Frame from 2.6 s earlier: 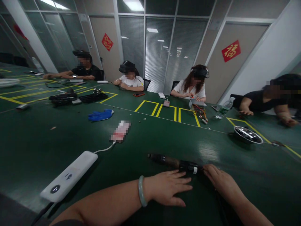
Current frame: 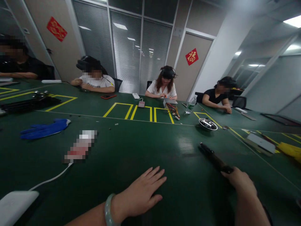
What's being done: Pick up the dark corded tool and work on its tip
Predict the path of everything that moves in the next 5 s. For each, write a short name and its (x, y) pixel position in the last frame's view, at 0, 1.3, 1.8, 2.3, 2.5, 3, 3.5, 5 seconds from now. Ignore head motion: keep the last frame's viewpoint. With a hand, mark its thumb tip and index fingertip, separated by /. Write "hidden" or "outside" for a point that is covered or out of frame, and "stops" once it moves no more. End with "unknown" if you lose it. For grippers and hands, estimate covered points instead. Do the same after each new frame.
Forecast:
dark corded electric screwdriver: (217, 162) (144, 171) (143, 171) (144, 170) (145, 171) (143, 169) (143, 170) (144, 167)
left hand: (161, 200)/(168, 178) (164, 211)/(176, 211) (167, 193)/(177, 188) (172, 170)/(174, 165) (174, 168)/(174, 165) (175, 166)/(174, 164) (175, 166)/(174, 165) (179, 193)/(182, 185)
right hand: (225, 170)/(230, 171) (156, 178)/(156, 155) (188, 185)/(189, 179) (176, 173)/(176, 174) (182, 170)/(183, 168) (182, 166)/(179, 165) (180, 167)/(178, 167) (178, 164)/(174, 163)

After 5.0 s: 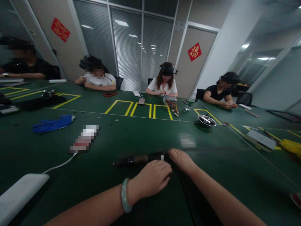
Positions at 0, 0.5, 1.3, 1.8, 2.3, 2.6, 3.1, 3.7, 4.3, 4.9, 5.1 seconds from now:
dark corded electric screwdriver: (141, 159) (144, 159) (205, 157) (205, 157) (205, 157) (205, 157) (204, 155) (144, 155) (139, 157) stops
left hand: (169, 180)/(172, 174) (155, 201)/(166, 182) (153, 193)/(161, 173) (149, 185)/(155, 164) (151, 175)/(158, 163) (150, 178)/(155, 162) (150, 181)/(155, 164) (151, 197)/(159, 191) (151, 195)/(161, 190) (155, 183)/(163, 180) (161, 165)/(166, 157)

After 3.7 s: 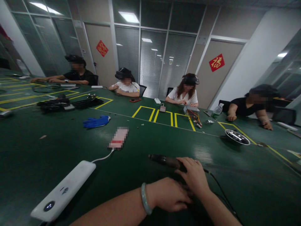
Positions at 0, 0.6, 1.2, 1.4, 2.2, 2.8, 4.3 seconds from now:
dark corded electric screwdriver: (174, 163) (169, 164) stops
left hand: (187, 209)/(194, 206) (188, 208)/(198, 205) (191, 195)/(199, 195) (195, 177)/(200, 170) (198, 175)/(198, 173) stops
right hand: (179, 168)/(177, 160) (189, 171)/(187, 153) (205, 185)/(206, 185) (202, 173)/(203, 173) (206, 177)/(204, 177) (204, 177)/(202, 175) (205, 176)/(202, 175)

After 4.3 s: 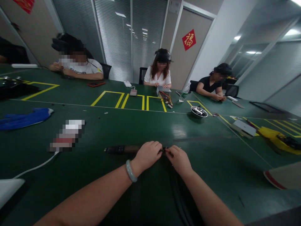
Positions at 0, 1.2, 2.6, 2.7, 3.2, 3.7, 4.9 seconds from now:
dark corded electric screwdriver: (132, 149) (132, 150) (199, 148) (198, 147) (197, 144) (197, 144) (134, 152)
left hand: (162, 153)/(161, 152) (162, 154)/(165, 147) (155, 182)/(162, 163) (155, 181)/(162, 162) (150, 180)/(158, 160) (153, 175)/(159, 159) (155, 185)/(163, 186)
right hand: (168, 152)/(166, 152) (166, 151)/(164, 150) (212, 165)/(214, 162) (199, 159)/(202, 149) (128, 187)/(124, 167) (155, 152)/(154, 139) (141, 157)/(143, 148)

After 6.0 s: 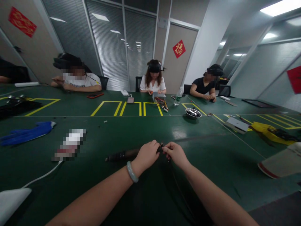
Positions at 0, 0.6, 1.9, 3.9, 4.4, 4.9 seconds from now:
dark corded electric screwdriver: (133, 154) (133, 153) (132, 154) hidden (199, 146) (199, 146)
left hand: (159, 153)/(160, 149) (159, 149)/(159, 148) (159, 150)/(160, 148) (150, 175)/(154, 159) (156, 181)/(156, 159) (151, 176)/(156, 159)

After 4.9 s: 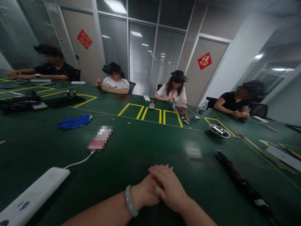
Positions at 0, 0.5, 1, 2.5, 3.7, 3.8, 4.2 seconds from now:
dark corded electric screwdriver: (238, 178) (235, 173) (203, 153) (164, 163) (161, 160) stops
left hand: (173, 195)/(178, 176) (173, 193)/(178, 175) (177, 209)/(187, 199) (184, 186)/(189, 183) (185, 167)/(185, 167) stops
right hand: (156, 184)/(152, 167) (233, 172)/(242, 175) (203, 157)/(203, 151) (190, 180)/(193, 181) (192, 170)/(188, 167) (192, 169)/(188, 167) (190, 168)/(187, 166)

